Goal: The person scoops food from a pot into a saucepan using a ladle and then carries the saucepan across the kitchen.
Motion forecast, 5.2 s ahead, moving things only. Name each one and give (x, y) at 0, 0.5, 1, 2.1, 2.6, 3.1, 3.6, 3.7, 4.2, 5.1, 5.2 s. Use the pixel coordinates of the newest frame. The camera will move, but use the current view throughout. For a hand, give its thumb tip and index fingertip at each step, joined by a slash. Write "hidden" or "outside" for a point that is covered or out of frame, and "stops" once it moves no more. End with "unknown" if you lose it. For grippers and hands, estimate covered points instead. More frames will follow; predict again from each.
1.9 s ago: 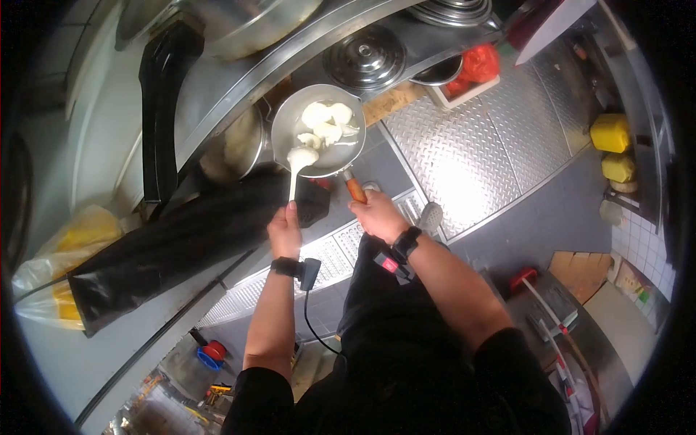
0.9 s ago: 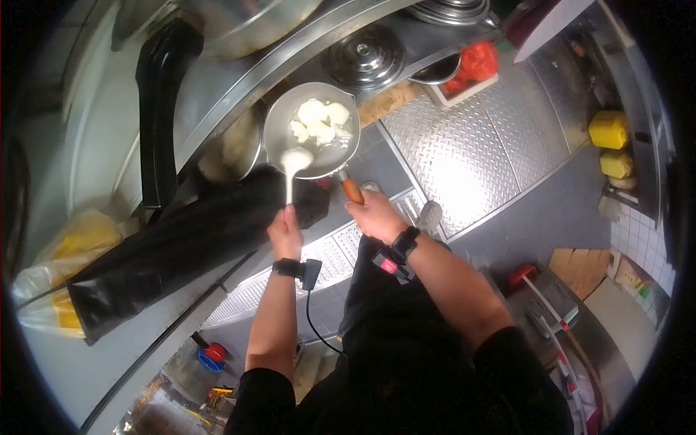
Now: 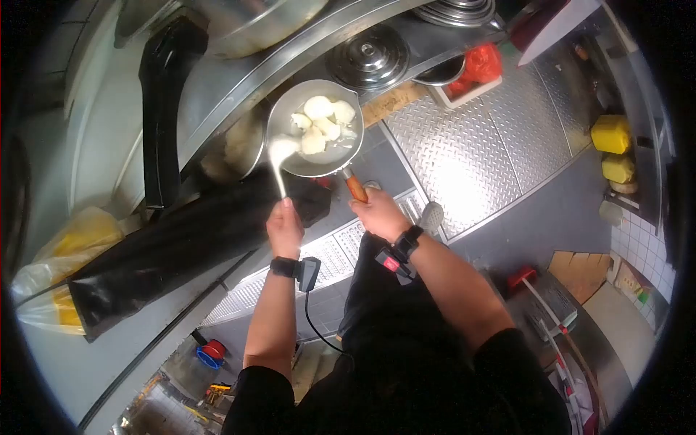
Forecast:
metal saucepan with wooden handle: (315, 128) (323, 137) (317, 142) (312, 146) (312, 147) (312, 150) (314, 148) stops
left hand: (286, 198)/(293, 213) (217, 160)/(215, 156) (230, 132)/(229, 129) (226, 136)/(226, 135) (229, 141)/(229, 140) unknown
right hand: (352, 201)/(359, 208) (356, 208)/(364, 213) (352, 205)/(361, 208) (345, 208)/(354, 213) (345, 210)/(354, 214) (343, 217)/(353, 217) (345, 215)/(354, 218) (346, 212)/(355, 216) (348, 213)/(356, 218) stops

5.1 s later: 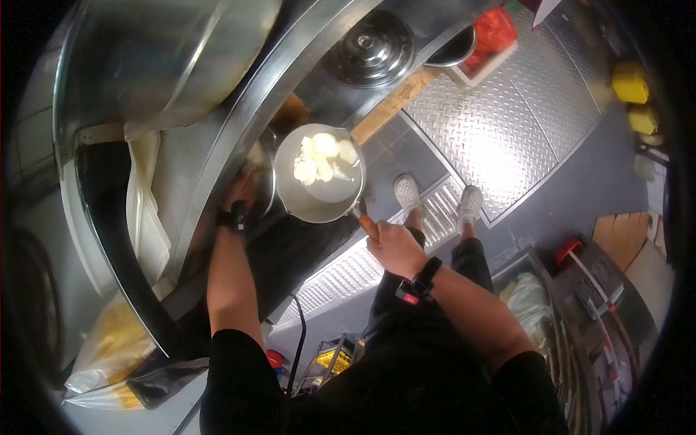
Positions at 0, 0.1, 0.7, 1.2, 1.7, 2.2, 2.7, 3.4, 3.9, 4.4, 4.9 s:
white plastic ladle: hidden hidden hidden hidden hidden hidden (246, 173) (236, 196) (310, 209) (317, 202) (310, 211)
left hand: (245, 171)/(254, 177) (246, 174)/(254, 174) (248, 180)/(254, 181) (246, 177)/(251, 179) (248, 173)/(252, 173) (239, 173)/(246, 170) (240, 179)/(247, 174) (232, 220)/(238, 212) (304, 247)/(304, 228) (314, 253)/(312, 232) (308, 261)/(305, 243)
right hand: (372, 238)/(383, 238) (372, 239)/(381, 238) (372, 238)/(385, 236) (374, 240)/(385, 240) (375, 243)/(386, 241) (376, 242)/(387, 240) (379, 238)/(391, 234) (378, 223)/(386, 219) (388, 242)/(398, 235) (395, 245)/(405, 240) (388, 244)/(396, 239)

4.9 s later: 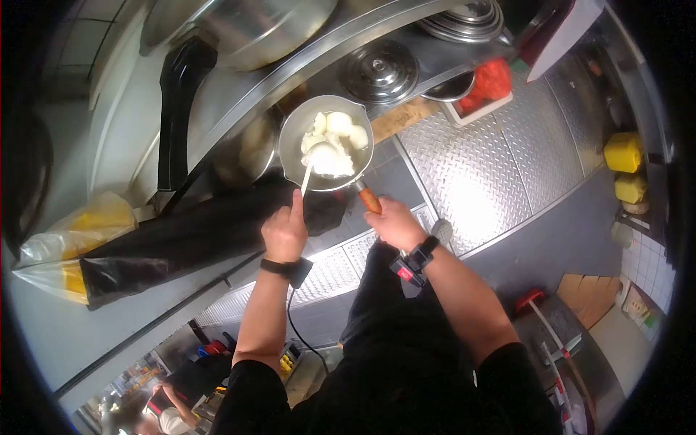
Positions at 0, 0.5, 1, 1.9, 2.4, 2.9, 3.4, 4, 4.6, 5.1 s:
metal saucepan with wooden handle: (326, 142) (322, 140) (323, 139) (323, 132) (322, 134) (331, 144) (329, 142) (335, 143) (344, 144) (347, 144)
white plastic ladle: (310, 166) (301, 166) (312, 173) (293, 173) (292, 170) (294, 160) (271, 152) hidden hidden hidden
left hand: (293, 212)/(299, 191) (292, 208)/(290, 194) (299, 209)/(302, 223) (296, 201)/(297, 218) (296, 198)/(299, 215) (295, 192)/(295, 209) (278, 195)/(280, 211) (239, 163)/(236, 158) (234, 139)/(230, 134) (229, 147)/(228, 142)

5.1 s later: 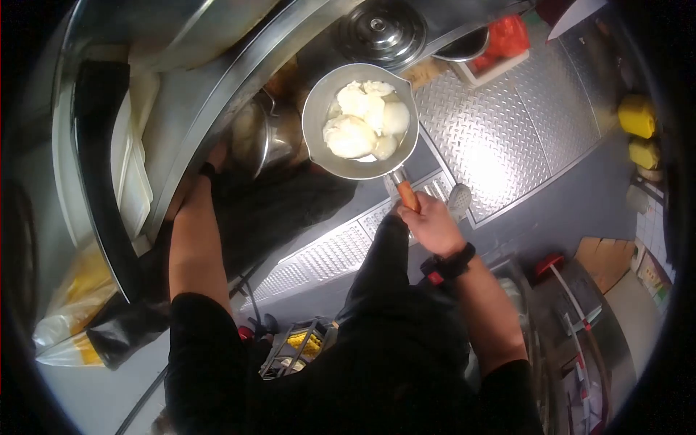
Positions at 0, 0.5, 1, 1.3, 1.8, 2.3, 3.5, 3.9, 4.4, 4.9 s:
white plastic ladle: hidden hidden hidden hidden (238, 162) (322, 157) (327, 158) (321, 157) (315, 155) (317, 151)
left hand: (219, 138)/(217, 132) (215, 145)/(214, 137) (216, 148)/(214, 146) (221, 149)/(224, 152) (233, 186)/(244, 185) (326, 205)/(322, 210) (334, 200)/(335, 215) (328, 203)/(328, 218) stops
right hand: (402, 207)/(413, 210) (398, 207)/(406, 211) (398, 206)/(404, 208) (398, 202)/(407, 207) (402, 196)/(412, 197) (415, 207)/(424, 209) stops

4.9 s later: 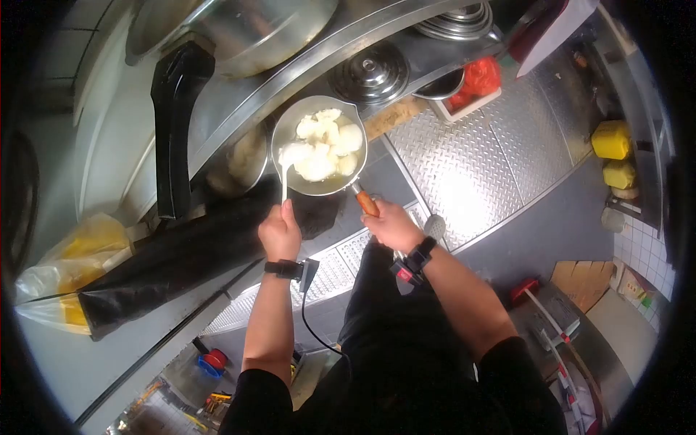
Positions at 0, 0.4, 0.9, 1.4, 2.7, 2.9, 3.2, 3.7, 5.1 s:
white plastic ladle: (285, 166) (280, 163) (279, 161) (282, 163) (278, 155) (279, 152) (280, 155) (281, 159) (294, 164)
left hand: (288, 203)/(288, 219) (286, 197)/(289, 211) (281, 198)/(287, 211) (284, 197)/(280, 212) (275, 188)/(268, 204) (277, 186)/(270, 203) (277, 187)/(270, 202) (275, 191)/(269, 206) (290, 200)/(288, 214)

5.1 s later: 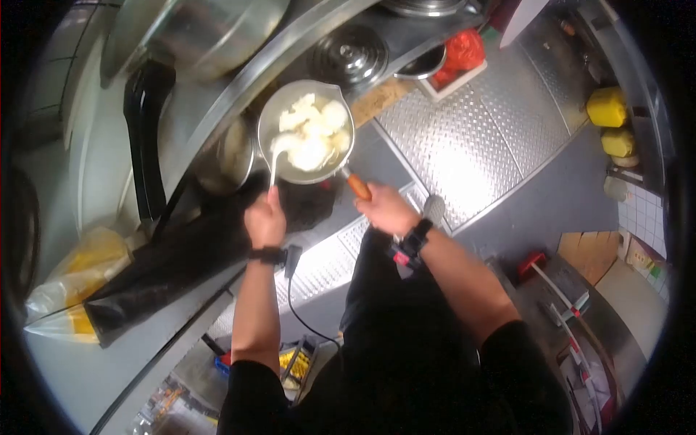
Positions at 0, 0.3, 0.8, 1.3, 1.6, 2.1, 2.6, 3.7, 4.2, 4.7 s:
metal saucepan with wooden handle: (306, 132) (307, 131) (309, 129) (306, 128) (307, 129) (307, 129) (315, 127) (344, 122) (361, 120) (413, 119)
white plastic ladle: (275, 154) (275, 153) (268, 153) (264, 156) (265, 157) (264, 155) (228, 143) hidden hidden hidden
left hand: (274, 190)/(275, 204) (274, 188)/(275, 203) (271, 187)/(273, 198) (272, 186)/(275, 199) (269, 190)/(273, 204) (270, 189)/(274, 203) (231, 176)/(245, 198) (201, 148)/(196, 142) (204, 157)/(202, 148) (274, 141)/(260, 135)
right hand: (355, 211)/(363, 210) (356, 211)/(365, 210) (357, 199)/(366, 199) (354, 199)/(364, 200) (353, 200)/(363, 202) (355, 202)/(364, 205) (360, 197)/(367, 197) (374, 194)/(380, 200) (389, 196)/(393, 200) (443, 200)/(441, 201)

